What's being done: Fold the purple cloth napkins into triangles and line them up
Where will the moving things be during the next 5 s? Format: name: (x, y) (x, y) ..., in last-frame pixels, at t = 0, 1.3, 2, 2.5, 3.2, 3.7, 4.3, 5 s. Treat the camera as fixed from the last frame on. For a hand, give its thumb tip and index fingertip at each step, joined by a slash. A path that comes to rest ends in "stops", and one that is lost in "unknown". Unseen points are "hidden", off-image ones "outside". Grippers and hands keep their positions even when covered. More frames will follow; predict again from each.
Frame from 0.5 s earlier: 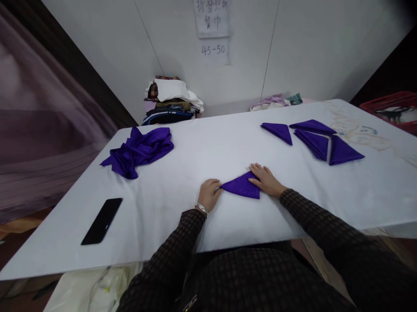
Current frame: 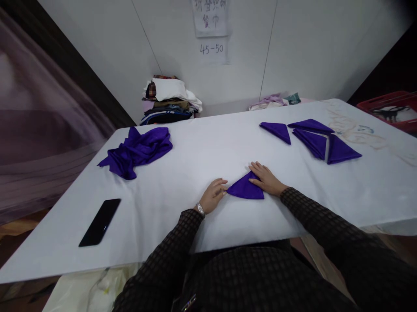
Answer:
left hand: (225, 192)/(228, 192) (230, 197)/(230, 201) (231, 198)/(229, 201) (227, 200)/(227, 200) (227, 199)/(227, 201) (228, 196)/(228, 203) (226, 196)/(227, 202) (222, 199)/(222, 201)

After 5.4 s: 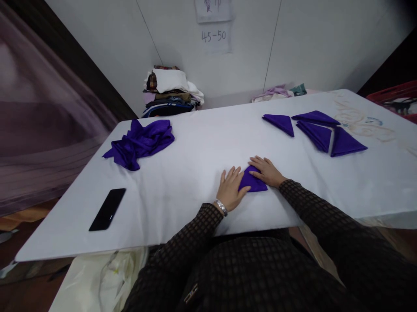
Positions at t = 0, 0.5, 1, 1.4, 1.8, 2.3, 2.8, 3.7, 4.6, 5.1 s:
left hand: (244, 185)/(244, 173) (235, 188)/(234, 181) (233, 188)/(233, 183) (230, 186)/(231, 183) (230, 184)/(230, 181) (257, 194)/(249, 175) unknown
right hand: (250, 172)/(247, 163) (250, 173)/(247, 163) (250, 173)/(247, 163) (250, 172)/(247, 164) (250, 173)/(247, 163) (251, 169)/(247, 161) (264, 146)/(257, 146) (243, 177)/(245, 165) (251, 168)/(252, 161) (253, 199)/(254, 179)

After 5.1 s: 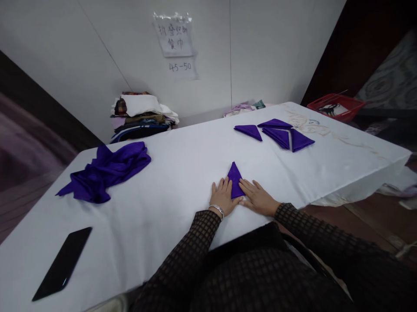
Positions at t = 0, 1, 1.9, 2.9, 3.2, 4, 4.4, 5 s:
purple cloth napkin: (234, 184) (235, 183) (236, 180) (219, 185) (219, 185) (218, 185) (221, 182) (217, 185)
left hand: (241, 196)/(232, 180) (242, 197)/(233, 181) (227, 189)/(231, 181) (213, 186)/(207, 178) (212, 189)/(208, 181) (228, 203)/(216, 190) (231, 184)/(220, 173) (221, 192)/(210, 180)
right hand: (240, 203)/(237, 184) (231, 168)/(234, 160) (241, 167)/(244, 169) (215, 202)/(210, 184) (218, 203)/(212, 185) (230, 193)/(224, 177) stops

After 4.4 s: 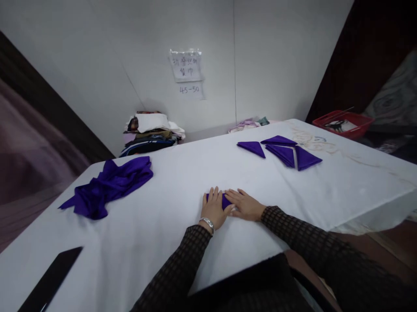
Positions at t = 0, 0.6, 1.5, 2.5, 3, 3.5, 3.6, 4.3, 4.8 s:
left hand: (232, 206)/(221, 192) (221, 213)/(211, 199) (212, 251)/(208, 228) (224, 215)/(216, 199) (219, 235)/(211, 214) (214, 228)/(211, 210) (222, 218)/(217, 201) (222, 245)/(214, 219) (230, 228)/(220, 206)

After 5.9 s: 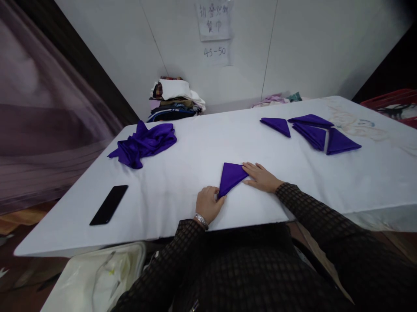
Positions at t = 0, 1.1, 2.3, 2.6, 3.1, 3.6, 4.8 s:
left hand: (223, 196)/(220, 193) (218, 199)/(222, 197) (241, 182)/(238, 169) unknown

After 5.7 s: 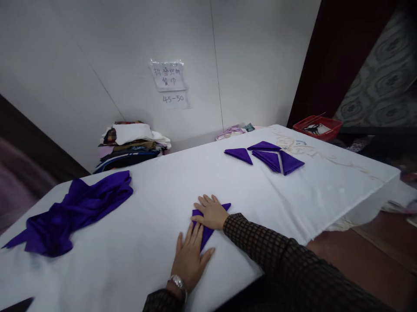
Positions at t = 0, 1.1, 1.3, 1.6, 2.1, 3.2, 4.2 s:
left hand: (211, 247)/(203, 225) (215, 223)/(206, 205) (214, 233)/(201, 212) (213, 245)/(202, 221) (211, 280)/(204, 249) (222, 253)/(206, 228) (199, 235)/(194, 225)

